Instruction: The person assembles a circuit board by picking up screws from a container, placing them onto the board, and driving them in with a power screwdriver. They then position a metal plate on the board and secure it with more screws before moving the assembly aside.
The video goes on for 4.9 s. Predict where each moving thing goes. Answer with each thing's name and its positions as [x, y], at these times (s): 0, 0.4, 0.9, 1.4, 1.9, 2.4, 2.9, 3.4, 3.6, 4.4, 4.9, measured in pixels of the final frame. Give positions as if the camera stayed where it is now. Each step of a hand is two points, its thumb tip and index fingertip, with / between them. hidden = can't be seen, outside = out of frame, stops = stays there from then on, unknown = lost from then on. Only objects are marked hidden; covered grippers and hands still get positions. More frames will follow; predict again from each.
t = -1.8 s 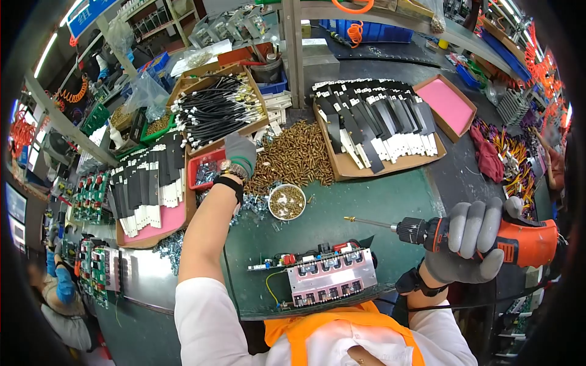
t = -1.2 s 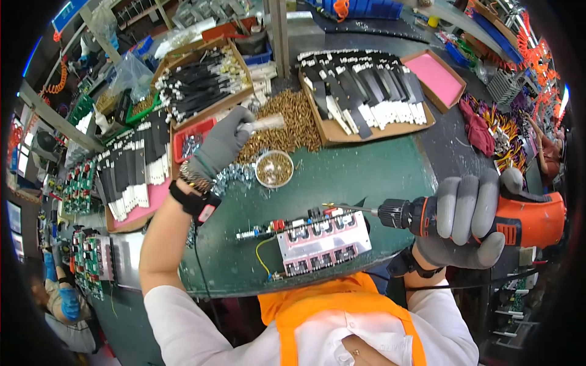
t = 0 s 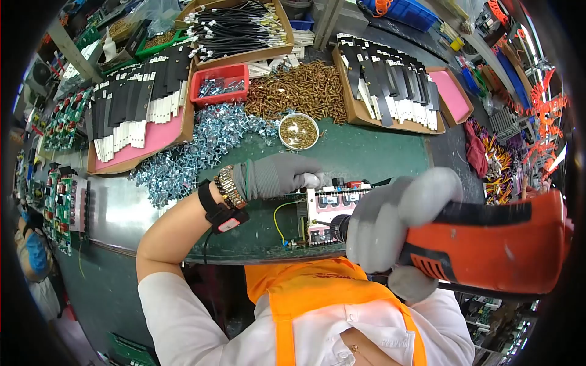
orange electric screwdriver: [449, 242] [468, 232] [503, 224] [513, 221] [502, 227] [479, 174] [451, 172] [448, 182] [468, 218] [478, 229] [488, 195]
short white bracket strip: [311, 206] [318, 194] [330, 202] [330, 202] [330, 202] [330, 202] [311, 195] [310, 200] [311, 200] [313, 196] [325, 203]
left hand: [321, 182]/[314, 183] [316, 165]/[318, 165] [324, 135]/[325, 133] [334, 193]/[338, 182] [323, 206]/[325, 203] [309, 181]/[314, 152] [306, 181]/[311, 167] [308, 181]/[311, 169] [307, 182]/[309, 170] [305, 181]/[311, 168] [374, 110]/[371, 108]
right hand: [378, 295]/[404, 229] [444, 275]/[482, 183] [479, 248]/[502, 175] [514, 253]/[550, 173] [517, 263]/[545, 180] [473, 190]/[466, 108] [414, 231]/[419, 124] [412, 264]/[417, 177] [421, 270]/[437, 179] [476, 255]/[431, 248] [468, 192]/[479, 171]

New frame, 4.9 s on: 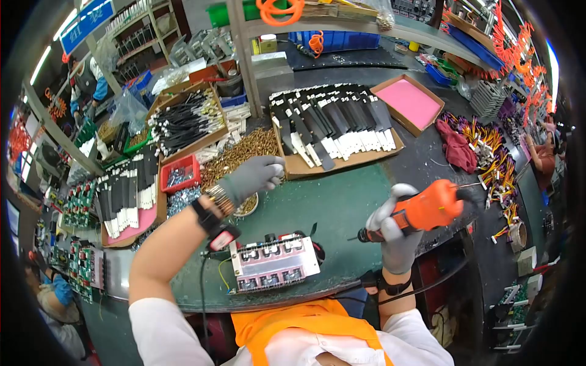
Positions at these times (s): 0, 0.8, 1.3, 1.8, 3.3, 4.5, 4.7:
orange electric screwdriver: [417, 212] [434, 252] [399, 211] [403, 222] [403, 222] [400, 222] [456, 215]
long white strip with black plate: hidden [284, 140] [304, 137] [318, 244] [307, 244] [304, 250] [314, 258]
left hand: [277, 167]/[283, 164] [299, 155]/[295, 156] [307, 156]/[301, 154] [332, 273]/[325, 241] [301, 287]/[308, 259] [288, 278]/[304, 272] [302, 285]/[311, 286]
right hand: [380, 220]/[397, 188] [398, 249]/[417, 222] [386, 211]/[392, 190] [304, 218]/[299, 186] [335, 234]/[315, 229] [401, 217]/[402, 202] [419, 225]/[446, 185]

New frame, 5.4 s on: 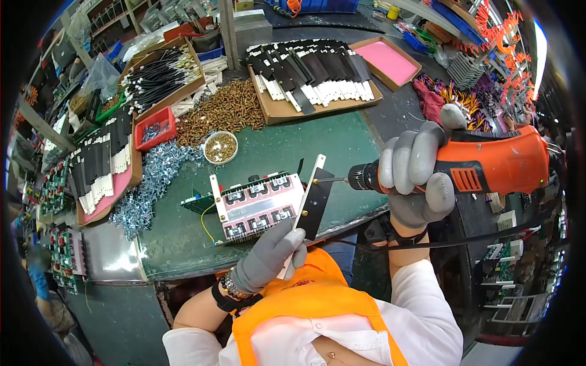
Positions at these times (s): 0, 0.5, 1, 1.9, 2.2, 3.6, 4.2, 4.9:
orange electric screwdriver: [453, 167] [435, 143] [398, 122] [336, 94] [390, 146] [375, 106] [356, 96] [351, 96]
long white strip with black plate: [312, 206] [318, 207] [311, 195] [311, 194] [307, 195] [299, 193] stops
left hand: [300, 232]/[303, 245] [322, 246]/[323, 232] [331, 235]/[327, 222] [326, 232]/[325, 227] [313, 214]/[328, 236] [203, 154]/[210, 142] [223, 157]/[227, 150] [209, 136]/[212, 130]
right hand: [441, 189]/[445, 96] [410, 149]/[409, 79] [376, 127]/[374, 72] [309, 115]/[301, 63] [358, 175]/[347, 83] [331, 129]/[332, 74] [312, 123]/[313, 71] [320, 121]/[318, 40]

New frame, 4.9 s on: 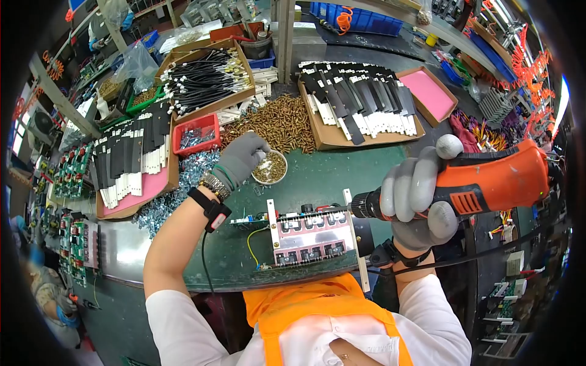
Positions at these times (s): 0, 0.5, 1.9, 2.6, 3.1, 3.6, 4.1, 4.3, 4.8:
orange electric screwdriver: [458, 188] [466, 207] [456, 172] [450, 163] [465, 184] [458, 204] [468, 189] [462, 177] [460, 220]
short black cable with terminals: hidden hidden hidden hidden hidden hidden hidden [215, 77] [269, 194]
left hand: [262, 156]/[265, 150] [265, 207]/[268, 205] [208, 139]/[209, 122] [205, 131]/[202, 130] [240, 151]/[247, 155] [266, 183]/[273, 189] [218, 89]/[221, 86] [226, 91]/[228, 88] [249, 202]/[262, 192]
right hand: [442, 212]/[443, 126] [481, 233]/[490, 143] [494, 168]/[486, 118] [471, 167]/[463, 116] [499, 209]/[505, 129] [467, 246]/[499, 131] [479, 199]/[488, 141] [473, 189]/[479, 134] [463, 248]/[471, 159]

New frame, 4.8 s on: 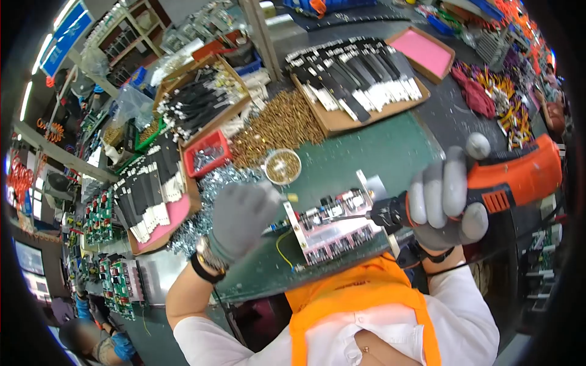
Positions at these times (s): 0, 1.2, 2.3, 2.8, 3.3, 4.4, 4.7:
orange electric screwdriver: [472, 189] [424, 213] [474, 245] [412, 181] [419, 185] [413, 186] [442, 202]
circuit board with aluminum heatsink: [334, 229] [319, 236] [333, 229] [334, 228] [325, 237] [346, 219] [330, 225]
long white strip with black plate: [377, 199] [377, 199] [377, 199] [377, 199] [382, 206] [302, 264] [295, 266]
short black cable with terminals: [279, 197] [246, 253] [248, 257] [288, 259] [264, 248] [385, 168] [372, 171]
left hand: [264, 209]/[273, 196] [301, 257]/[311, 245] [299, 255]/[309, 246] [298, 276]/[285, 253] [313, 291]/[310, 280] [350, 243]/[332, 190] [349, 228]/[332, 195]
right hand: [480, 222]/[472, 116] [350, 233]/[338, 165] [451, 311]/[429, 255] [413, 180]/[402, 167] [339, 259]/[300, 226] [419, 182]/[413, 170] [428, 187]/[436, 170]

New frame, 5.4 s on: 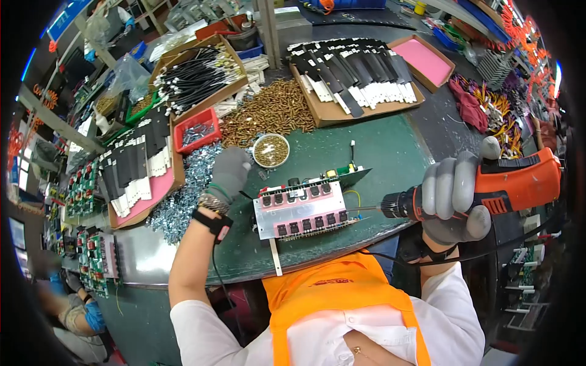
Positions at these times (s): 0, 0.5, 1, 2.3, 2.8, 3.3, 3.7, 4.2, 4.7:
orange electric screwdriver: [476, 190] [439, 158] [426, 130] [440, 123] [412, 99] [394, 96] [395, 110] [382, 114] [406, 135]
circuit board with aluminum heatsink: [300, 210] [300, 210] [300, 210] [300, 210] [317, 197] [304, 193] [305, 190] [272, 205] [272, 205]
long white strip with black plate: [272, 242] [272, 242] [272, 242] [272, 242] [280, 258] [270, 255] [268, 251] [241, 232] [241, 232]
left hand: [248, 164]/[248, 162] [277, 203]/[282, 192] [273, 218]/[278, 210] [320, 206]/[323, 188] [321, 230]/[313, 189] [321, 229]/[311, 191] [321, 228]/[311, 191] [237, 164]/[239, 156] [230, 163]/[227, 160]
right hand: [482, 215]/[489, 123] [405, 184]/[408, 102] [367, 177]/[361, 101] [396, 146]/[389, 77] [345, 132]/[352, 74] [319, 147]/[328, 88] [320, 122]/[327, 72] [323, 154]/[326, 96] [392, 159]/[369, 49]

